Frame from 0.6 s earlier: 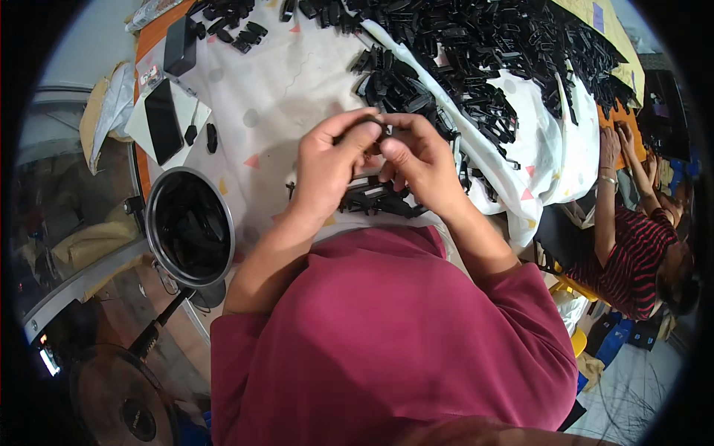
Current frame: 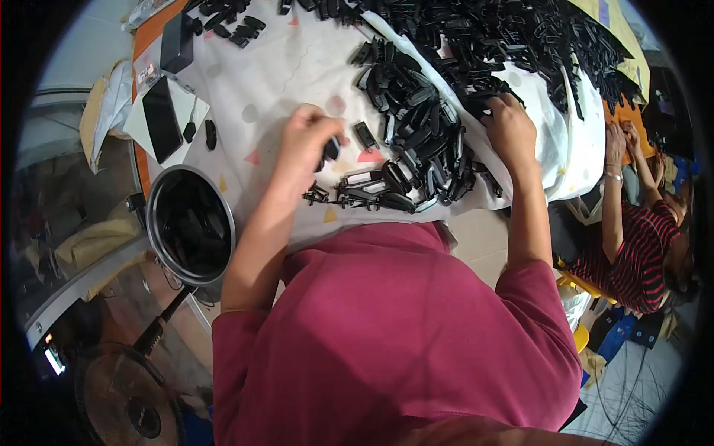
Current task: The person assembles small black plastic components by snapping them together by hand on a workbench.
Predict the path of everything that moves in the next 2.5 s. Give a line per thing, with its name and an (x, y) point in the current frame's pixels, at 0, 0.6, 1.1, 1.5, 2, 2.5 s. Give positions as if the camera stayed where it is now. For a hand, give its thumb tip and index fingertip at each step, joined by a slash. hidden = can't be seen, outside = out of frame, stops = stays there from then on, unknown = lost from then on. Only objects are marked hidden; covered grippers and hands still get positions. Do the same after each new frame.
black plastic clip body: (329, 151) (351, 131) (329, 134) (334, 141) (346, 137) hidden
short black plastic piece: (365, 136) (374, 116) (359, 119) (361, 127) (369, 129) hidden
black plastic clip cover: (482, 108) (394, 116) (386, 117) (386, 132) (393, 128) hidden
left hand: (341, 117)/(336, 126) (377, 137)/(364, 124) (363, 136)/(355, 108) (362, 143)/(355, 115) (365, 138)/(367, 116) (211, 196)/(196, 182)
right hand: (488, 117)/(490, 104) (387, 127)/(398, 118) (384, 129)/(382, 100) (397, 142)/(385, 117) (394, 141)/(394, 113) (475, 107)/(474, 97)

